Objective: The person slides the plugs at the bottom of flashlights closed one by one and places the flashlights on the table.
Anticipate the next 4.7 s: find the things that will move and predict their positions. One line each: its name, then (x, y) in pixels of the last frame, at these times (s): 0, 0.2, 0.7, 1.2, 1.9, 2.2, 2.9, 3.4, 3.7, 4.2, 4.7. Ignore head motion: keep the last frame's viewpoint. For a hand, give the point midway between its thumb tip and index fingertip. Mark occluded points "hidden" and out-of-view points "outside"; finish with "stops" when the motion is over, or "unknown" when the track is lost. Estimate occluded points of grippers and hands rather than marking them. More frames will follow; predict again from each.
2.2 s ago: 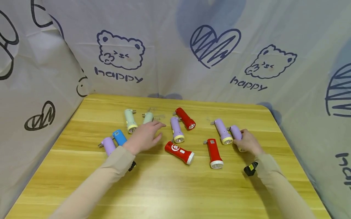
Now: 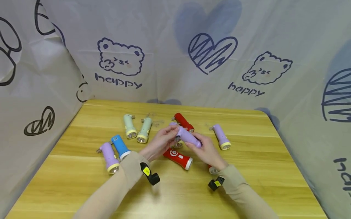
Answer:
purple flashlight: (189, 138) (188, 138) (187, 138) (187, 141) (187, 146) (186, 151) (197, 142) (226, 129) (239, 125) (241, 129) (238, 130)
left hand: (179, 128) (178, 128) (177, 127) (177, 130) (177, 134) (177, 135) (176, 132) (173, 135) (170, 137) stops
right hand: (185, 138) (184, 138) (183, 139) (183, 141) (183, 147) (184, 151) (194, 143) (221, 129) (233, 125) (236, 129) (233, 132)

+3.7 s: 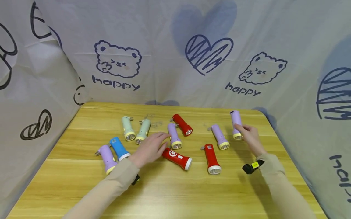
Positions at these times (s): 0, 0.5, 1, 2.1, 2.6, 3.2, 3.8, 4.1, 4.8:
purple flashlight: (220, 137) (220, 137) (220, 137) (220, 137) (220, 137) (220, 137) (219, 136) (218, 135) (212, 132)
left hand: (169, 138) (168, 138) (169, 139) (170, 139) (171, 140) (176, 141) (185, 143) (188, 143) (182, 137)
right hand: (231, 125) (234, 129) (231, 131) (229, 127) (230, 122) (215, 127) (215, 137) (215, 137) (209, 130)

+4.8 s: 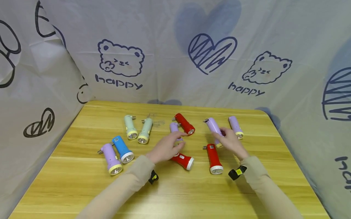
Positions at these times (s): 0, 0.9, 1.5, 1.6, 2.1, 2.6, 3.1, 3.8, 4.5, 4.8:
purple flashlight: (215, 131) (196, 140) (194, 139) (193, 139) (194, 139) (192, 140) (191, 141) stops
left hand: (185, 137) (183, 125) (182, 126) (182, 126) (184, 129) (182, 130) stops
right hand: (211, 130) (192, 138) (189, 139) (189, 140) (190, 139) (188, 139) (188, 141) (189, 140) (189, 142) (189, 143)

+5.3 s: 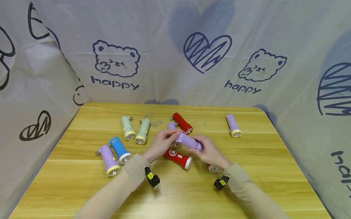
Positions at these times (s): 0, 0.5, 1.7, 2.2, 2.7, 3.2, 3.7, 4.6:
purple flashlight: (189, 142) (188, 144) (193, 139) (207, 125) (212, 121) (213, 126) stops
right hand: (186, 143) (185, 147) (190, 141) (203, 126) (207, 123) (210, 129) stops

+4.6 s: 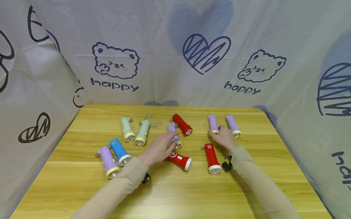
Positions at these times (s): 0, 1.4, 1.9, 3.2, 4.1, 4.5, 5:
red flashlight: (182, 125) (182, 125) (182, 125) (180, 123) (183, 122) (187, 119) (187, 117)
right hand: (211, 129) (210, 128) (201, 118) (180, 126) (183, 125) (185, 121) (184, 118)

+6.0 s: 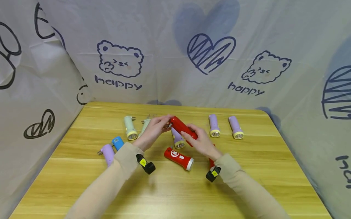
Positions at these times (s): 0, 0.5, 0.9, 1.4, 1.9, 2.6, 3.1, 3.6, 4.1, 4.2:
red flashlight: (184, 129) (185, 130) (187, 130) (186, 132) (185, 133) (185, 133) (185, 134) (182, 135) stops
left hand: (171, 116) (173, 120) (176, 122) (176, 124) stops
right hand: (180, 130) (182, 130) (184, 130) (184, 131) (183, 132) (183, 133) (182, 134) (181, 136) stops

